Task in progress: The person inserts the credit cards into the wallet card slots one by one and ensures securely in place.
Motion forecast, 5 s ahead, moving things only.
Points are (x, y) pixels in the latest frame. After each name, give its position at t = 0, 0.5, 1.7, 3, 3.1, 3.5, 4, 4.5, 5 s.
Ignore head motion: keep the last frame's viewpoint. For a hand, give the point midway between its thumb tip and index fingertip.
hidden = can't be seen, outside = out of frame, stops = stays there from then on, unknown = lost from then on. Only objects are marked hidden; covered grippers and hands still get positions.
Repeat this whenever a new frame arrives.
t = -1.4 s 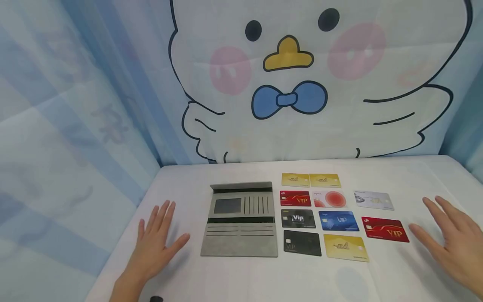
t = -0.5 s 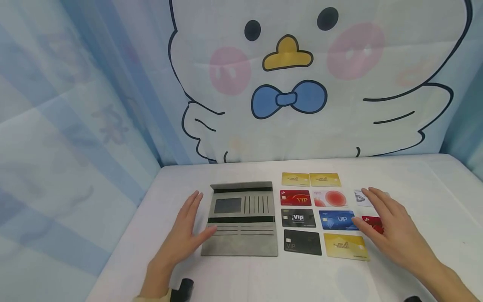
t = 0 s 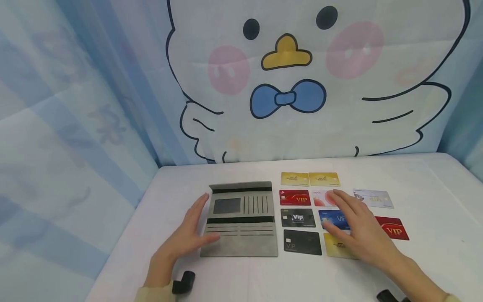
plain black VIP card: (303, 242) (303, 242) (303, 242) (302, 240) (302, 240) (302, 240) (302, 241) (303, 239) (299, 232)
right hand: (324, 208) (311, 214) (300, 238) (302, 241) (302, 240) (301, 239) (298, 234) (297, 230) (294, 224)

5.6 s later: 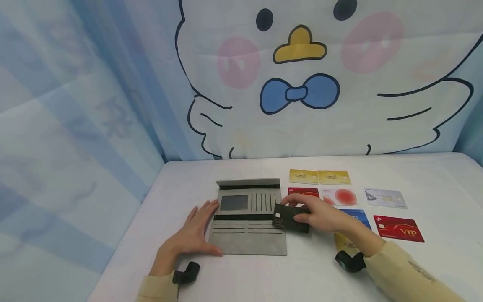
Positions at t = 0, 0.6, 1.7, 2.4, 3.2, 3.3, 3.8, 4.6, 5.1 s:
plain black VIP card: (291, 218) (270, 211) (233, 220) (229, 222) (229, 226) (229, 227) stops
right hand: (288, 210) (268, 204) (231, 213) (227, 215) (226, 221) (226, 223) (226, 225) (225, 226) (227, 222)

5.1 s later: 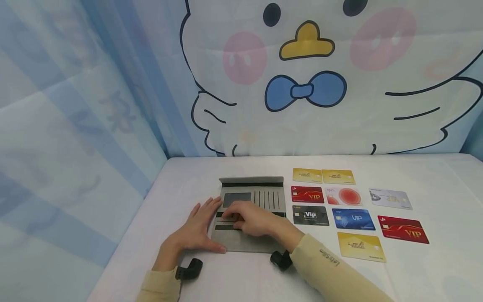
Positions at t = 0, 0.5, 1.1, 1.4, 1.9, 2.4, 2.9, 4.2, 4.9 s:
gold card: (361, 247) (361, 247) (361, 247) (361, 247) (361, 247) (361, 247) (361, 247) (362, 246) (327, 226)
right hand: (230, 220) (249, 209) (281, 209) (297, 212) (321, 221) (339, 230) (347, 239) (347, 234) (318, 216)

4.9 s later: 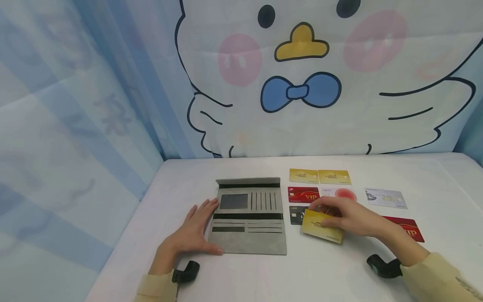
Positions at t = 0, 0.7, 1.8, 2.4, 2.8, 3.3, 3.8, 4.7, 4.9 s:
gold card: (323, 226) (291, 216) (241, 213) (229, 215) stops
right hand: (315, 216) (286, 208) (236, 204) (225, 206) stops

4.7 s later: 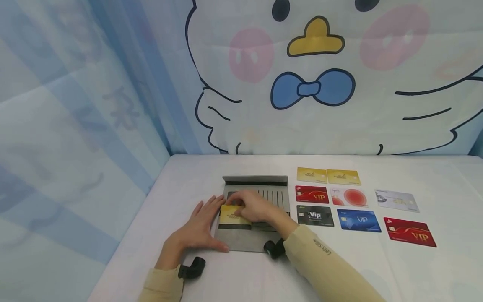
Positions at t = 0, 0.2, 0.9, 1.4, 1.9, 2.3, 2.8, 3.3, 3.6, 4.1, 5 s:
right hand: (232, 208) (233, 207) (233, 208) (233, 209) (234, 210) (235, 209) (233, 214) stops

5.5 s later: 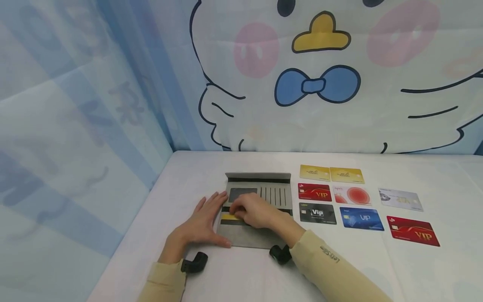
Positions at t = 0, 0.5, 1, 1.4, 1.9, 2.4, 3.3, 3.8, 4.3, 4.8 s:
black card with white Vip lettering: (318, 213) (318, 213) (318, 213) (318, 213) (318, 213) (318, 213) (319, 213) (320, 213) (315, 211) (298, 203)
right hand: (234, 212) (240, 204) (251, 202) (263, 198) (287, 196) (305, 203) (312, 211) (313, 208) (310, 202) (295, 195)

